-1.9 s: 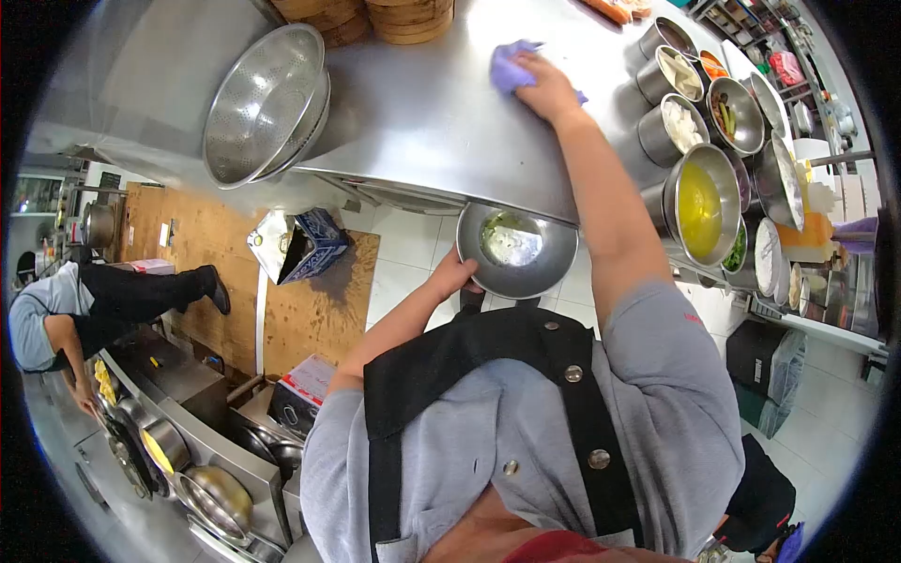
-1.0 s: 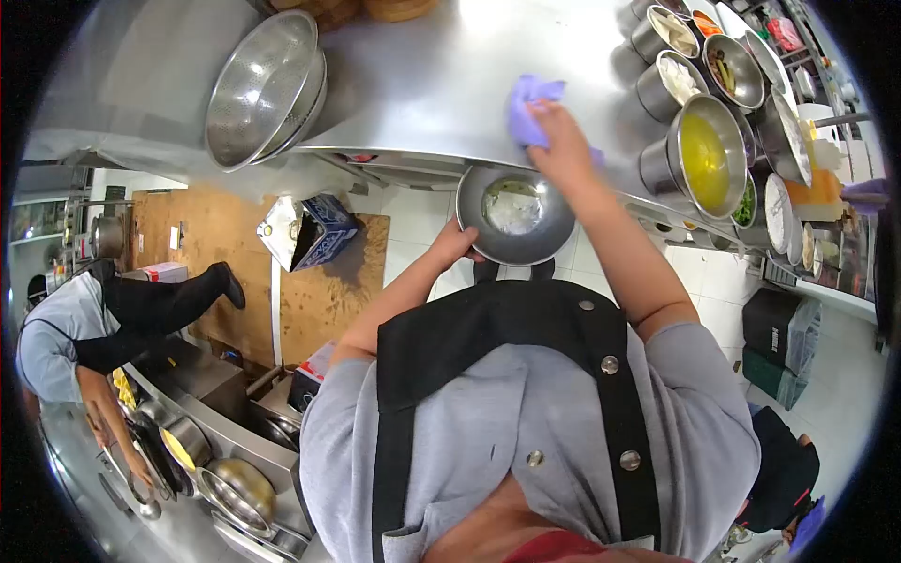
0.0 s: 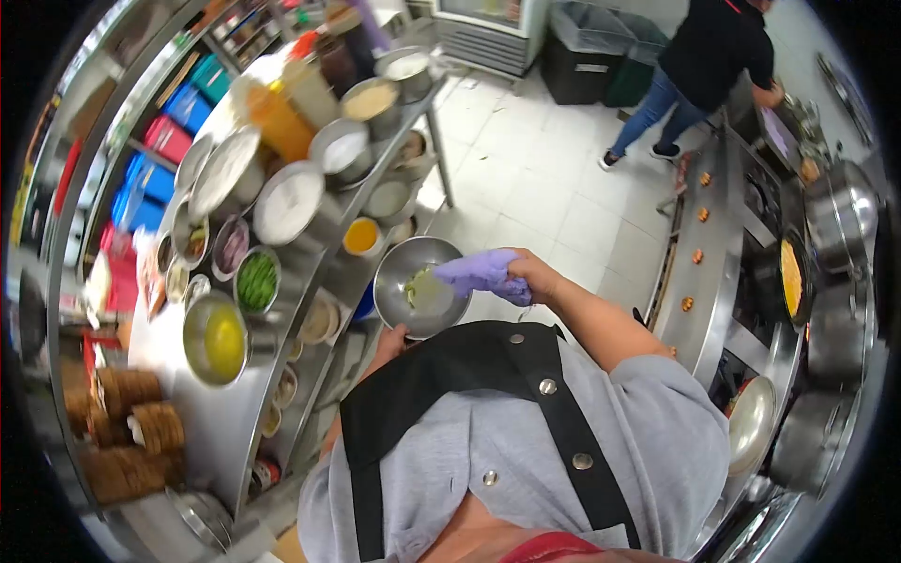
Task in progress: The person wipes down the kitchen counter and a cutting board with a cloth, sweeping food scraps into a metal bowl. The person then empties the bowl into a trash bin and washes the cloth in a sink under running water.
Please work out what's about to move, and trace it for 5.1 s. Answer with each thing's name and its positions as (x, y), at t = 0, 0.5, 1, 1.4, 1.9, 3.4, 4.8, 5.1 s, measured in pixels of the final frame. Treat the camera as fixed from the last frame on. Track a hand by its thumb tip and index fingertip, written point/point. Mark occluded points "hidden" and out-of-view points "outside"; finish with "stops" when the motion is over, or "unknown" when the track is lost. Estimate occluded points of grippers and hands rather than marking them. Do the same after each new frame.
purple cleaning cloth: (486, 274) (608, 166) (649, 168) (658, 113) (658, 65) outside (645, 25) (642, 33)
metal mixing bowl: (421, 287) (532, 112) (601, 42) (623, 28) outside outside outside outside
left hand: (405, 327)/(407, 315) (504, 150)/(508, 151) (580, 71)/(578, 69) (599, 54)/(604, 60) (601, 14)/(606, 20) outside outside outside
right hand: (505, 272)/(478, 263) (622, 168)/(609, 155) (656, 165)/(649, 160) (664, 109)/(658, 107) (660, 63)/(659, 63) outside (647, 26)/(642, 22) (637, 26)/(634, 27)

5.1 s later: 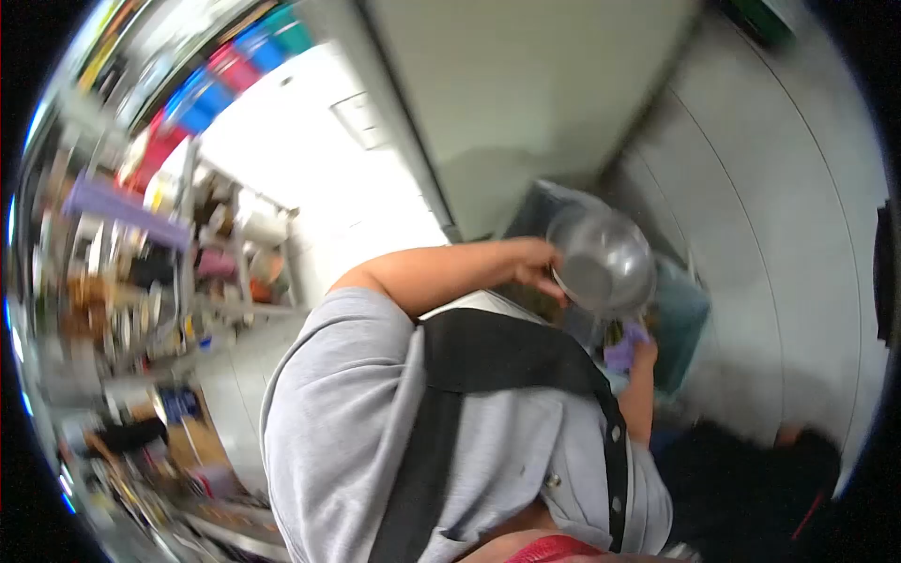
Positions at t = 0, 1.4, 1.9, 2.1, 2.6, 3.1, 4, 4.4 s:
purple cleaning cloth: (624, 348) (334, 147) (300, 112) (289, 100) (271, 82) (221, 101) (129, 155) (130, 168)
metal mixing bowl: (601, 260) (192, 145) (152, 116) (140, 125) (107, 198) (104, 246) stops
left hand: (564, 267)/(569, 276) (192, 163)/(199, 160) (161, 121)/(161, 122) (150, 125)/(150, 126) (114, 194)/(113, 198) (109, 243)/(109, 249) (141, 157)/(145, 169) (139, 160)/(136, 174)
right hand: (632, 330)/(628, 325) (332, 148)/(333, 148) (309, 100)/(310, 101) (306, 84)/(307, 86) (277, 78)/(275, 82) (221, 96)/(222, 101) (122, 155)/(125, 163) (120, 168)/(125, 173)

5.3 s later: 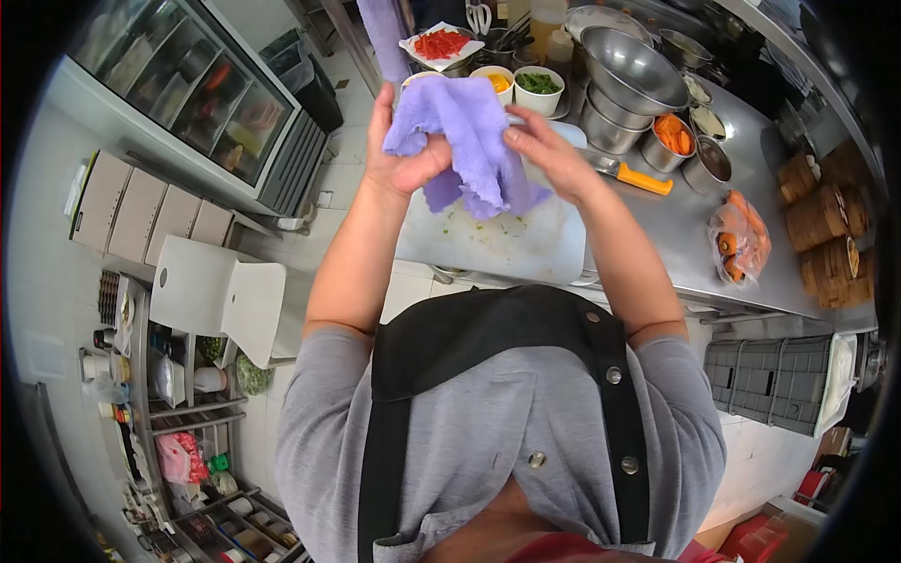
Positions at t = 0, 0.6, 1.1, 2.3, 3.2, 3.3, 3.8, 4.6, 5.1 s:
purple cleaning cloth: (458, 141) (483, 147) (459, 188) (453, 178) (382, 194) (394, 199) (437, 199) (651, 257) (611, 165)
metal mixing bowl: (632, 70) (632, 70) (632, 70) (632, 70) (632, 70) (632, 70) (632, 70) (635, 71) (405, 175)
knife with orange handle: (614, 169) (614, 169) (614, 169) (500, 206) (640, 196) stops
left hand: (389, 85)/(446, 77) (382, 145)/(381, 142) (450, 176)/(467, 171) (467, 174)/(462, 165) (390, 219)/(392, 190) (399, 227)/(403, 197) (453, 247)/(457, 202) (608, 78)/(606, 80) (352, 237)/(353, 211)
right hand: (509, 132)/(509, 112) (480, 104)/(482, 114) (470, 164)/(483, 151) (548, 264)/(553, 244) (548, 202)/(554, 163) (491, 212)/(493, 157) (445, 221)/(452, 174) (664, 258)/(645, 235) (618, 171)/(615, 142)

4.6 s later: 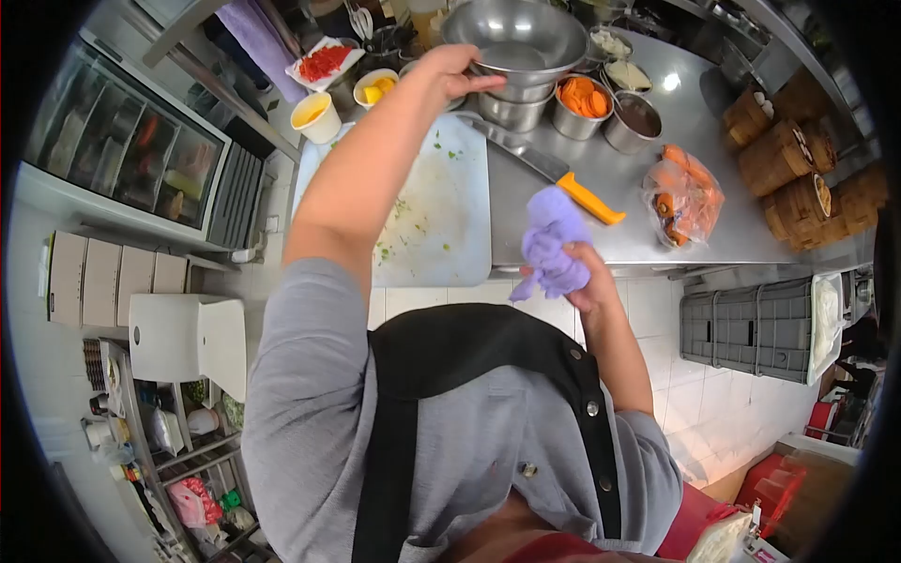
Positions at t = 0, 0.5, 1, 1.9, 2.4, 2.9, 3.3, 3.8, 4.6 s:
purple cleaning cloth: (553, 246) (496, 152) (408, 162) (435, 238) (441, 161) (406, 123) (352, 157) (334, 131) (295, 179)
metal mixing bowl: (515, 39) (274, 223) (314, 355) (363, 321) (354, 319) stops
left hand: (481, 56)/(483, 58) (246, 290)/(245, 264) (295, 384)/(291, 363) (336, 346)/(338, 321) (330, 343)/(329, 318) (332, 343)/(328, 323) (336, 344)/(330, 323) (338, 349)/(329, 328) (340, 351)/(333, 329)
right hand: (567, 246)/(546, 222) (502, 158)/(498, 126) (426, 162)/(418, 143) (431, 263)/(440, 237) (427, 179)/(438, 163) (412, 136)/(418, 117) (367, 164)/(359, 146) (338, 139)/(338, 126) (313, 179)/(296, 176)

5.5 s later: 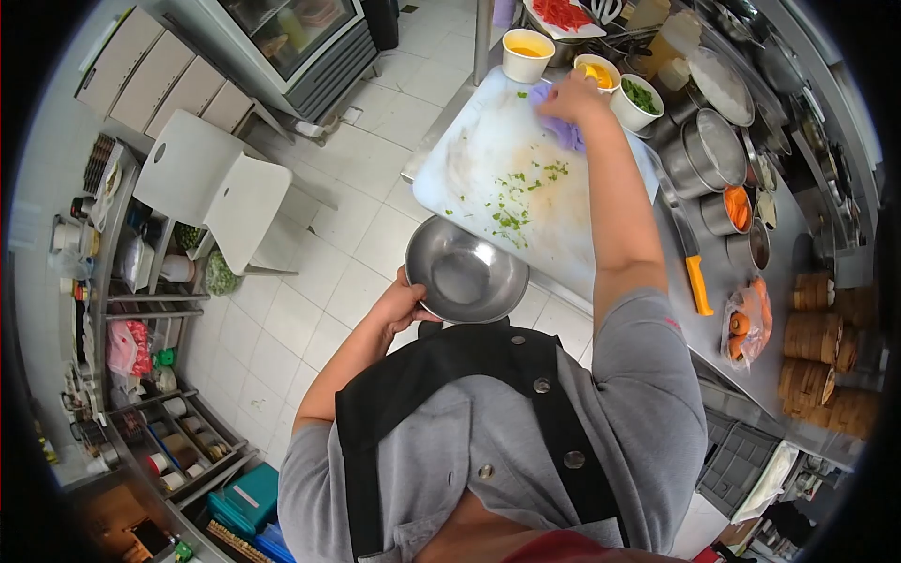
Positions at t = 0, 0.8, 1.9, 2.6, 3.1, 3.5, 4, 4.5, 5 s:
purple cleaning cloth: (558, 124) (543, 119) (542, 114) (593, 113) (618, 142) (501, 239) (496, 260) (486, 273) (475, 232)
metal mixing bowl: (466, 270) (469, 268) (473, 274) (476, 273) (487, 273) (472, 272) (476, 283) (471, 281) (454, 270)
left hand: (427, 293)/(428, 263) (430, 290)/(429, 262) (433, 291)/(434, 263) (438, 291)/(442, 263) (448, 287)/(450, 256) (438, 287)/(447, 261) (438, 300)/(441, 271) (431, 299)/(434, 270) (415, 296)/(414, 266)
right hand: (552, 97)/(556, 87) (530, 91)/(525, 82) (548, 109)/(537, 94) (602, 121)/(596, 107) (620, 145)/(619, 129) (504, 248)/(489, 228) (519, 258)/(511, 237) (517, 252)/(508, 233) (479, 201)/(469, 188)

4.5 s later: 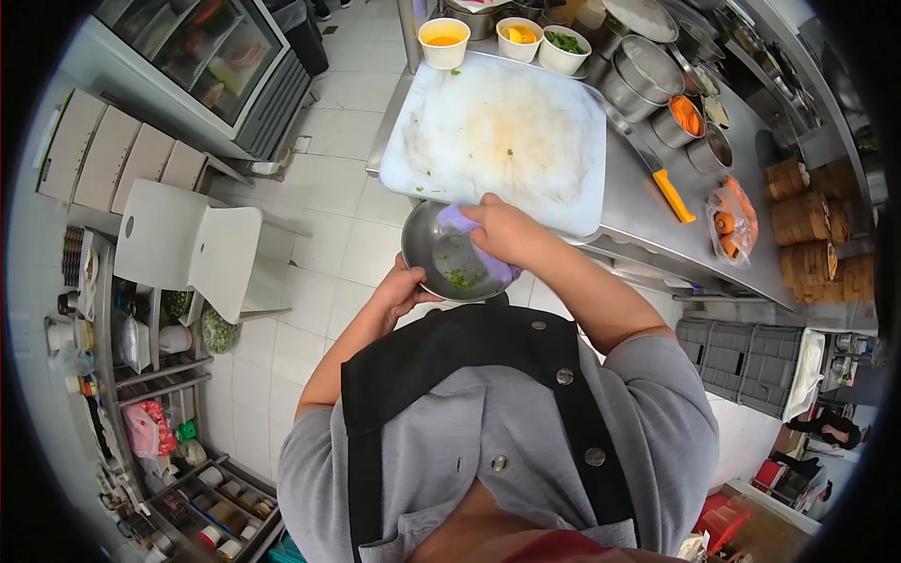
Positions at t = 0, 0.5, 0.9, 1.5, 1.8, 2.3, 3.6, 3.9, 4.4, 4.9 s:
purple cleaning cloth: (470, 232) (449, 199) (459, 78) (465, 142) (465, 89) (442, 97) (393, 230) (554, 142) (585, 165) (433, 232)
metal mixing bowl: (459, 249) (439, 243) (429, 244) (427, 239) (425, 242) (421, 241) (399, 242) (418, 252) (420, 250) (427, 247)
left hand: (426, 275)/(421, 250) (410, 277)/(401, 252) (403, 282)/(391, 259) (399, 277)/(392, 251) (394, 278)/(386, 252) (391, 275)/(382, 249) (368, 272)/(366, 249) (381, 279)/(384, 255) (383, 279)/(384, 252) (389, 272)/(397, 248)
right hand: (493, 205)/(480, 190) (444, 169)/(432, 161) (460, 79)/(459, 72) (443, 121)/(444, 126) (459, 74)/(466, 74) (436, 104)/(431, 98) (400, 204)/(380, 195) (534, 135)/(539, 132) (575, 139)/(581, 137) (426, 207)/(426, 195)

